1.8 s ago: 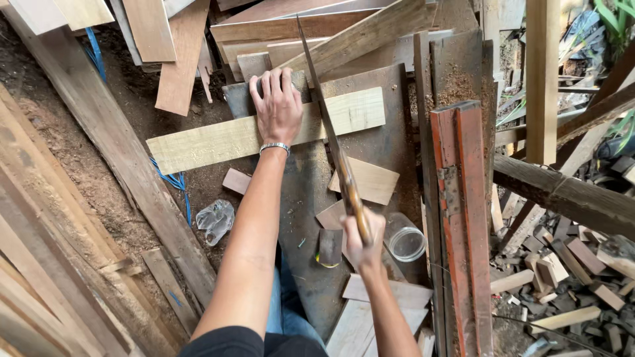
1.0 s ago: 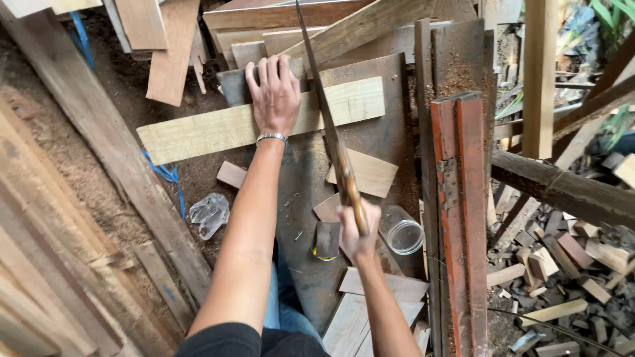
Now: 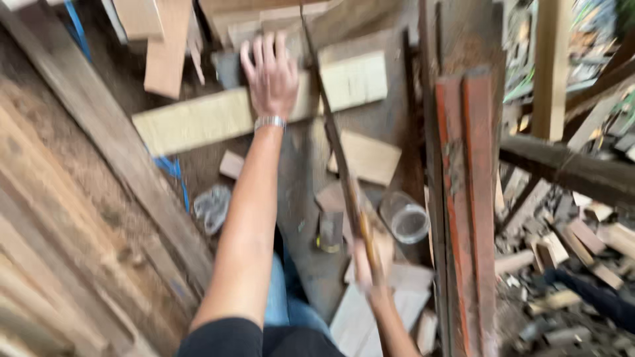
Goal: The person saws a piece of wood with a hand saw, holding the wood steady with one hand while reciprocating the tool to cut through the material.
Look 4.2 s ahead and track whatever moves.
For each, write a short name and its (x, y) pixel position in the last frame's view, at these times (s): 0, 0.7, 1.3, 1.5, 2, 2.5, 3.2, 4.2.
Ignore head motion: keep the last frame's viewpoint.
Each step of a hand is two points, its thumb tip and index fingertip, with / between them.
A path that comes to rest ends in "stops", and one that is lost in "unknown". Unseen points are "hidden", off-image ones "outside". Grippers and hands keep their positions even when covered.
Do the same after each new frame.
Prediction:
hand saw with wooden handle: (342, 167) (343, 161) (344, 161) (350, 187) (345, 162) (341, 168) (345, 190) (348, 215)
long pale wooden plank: (256, 106) (260, 108) (257, 110) (257, 106) (257, 110) (255, 105) (262, 100) (270, 106)
left hand: (284, 52)/(279, 33) (286, 58)/(282, 42) (287, 62)/(280, 44) (285, 60)/(277, 41) (288, 58)/(280, 38) (288, 55)/(280, 38) (307, 110)/(290, 70) (301, 122)/(288, 79)
right hand: (357, 243)/(357, 248) (357, 240)/(360, 244) (363, 254)/(364, 253) (366, 267)/(370, 270) (366, 242)/(367, 246) (356, 251)/(360, 253) (345, 286)/(355, 282) (335, 288)/(352, 283)

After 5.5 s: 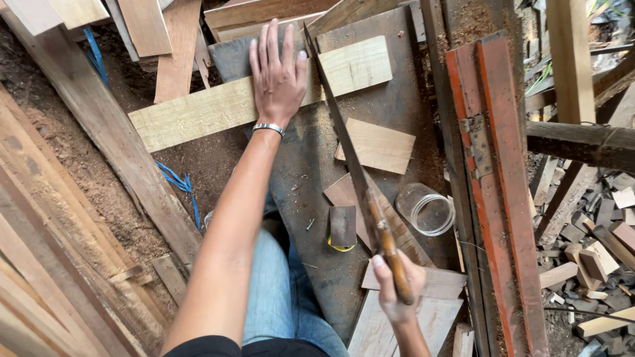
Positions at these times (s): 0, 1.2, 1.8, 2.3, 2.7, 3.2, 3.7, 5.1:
hand saw with wooden handle: (355, 171) (391, 183) (372, 185) (362, 181) (353, 180) (354, 164) (356, 166) (350, 165)
long pale wooden plank: (258, 95) (260, 95) (259, 102) (264, 100) (268, 103) (263, 86) (263, 80) (261, 97)
left hand: (305, 55)/(289, 23) (282, 98)/(293, 72) (293, 119)/(288, 79) (296, 64)/(282, 42) (300, 66)/(284, 37) (295, 47)/(275, 19) (298, 44)/(283, 22) (295, 58)/(289, 64)
right hand: (377, 257)/(377, 264) (425, 244)/(423, 251) (402, 264)/(396, 257) (381, 271)/(383, 274) (369, 271)/(373, 273) (369, 250)/(374, 255) (368, 247)/(372, 253) (368, 260)/(369, 264)

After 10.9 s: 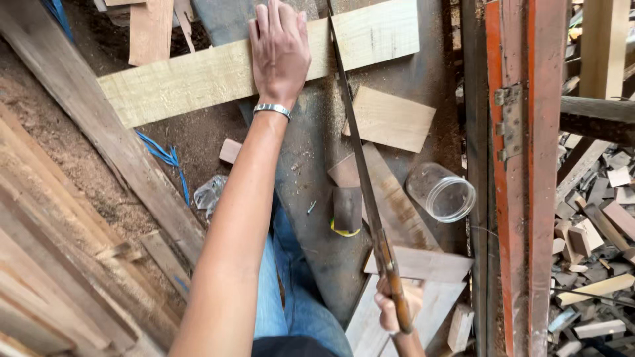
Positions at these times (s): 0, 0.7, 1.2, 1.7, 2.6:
hand saw with wooden handle: (363, 178) (362, 95) (365, 153) (368, 127) (399, 200)
long pale wooden plank: hidden (259, 32) (253, 46) (215, 44) (235, 99)
right hand: (378, 212)/(376, 218) (371, 188)/(372, 191) (376, 230)/(375, 218) (384, 233)/(385, 233) (372, 287)/(379, 286)

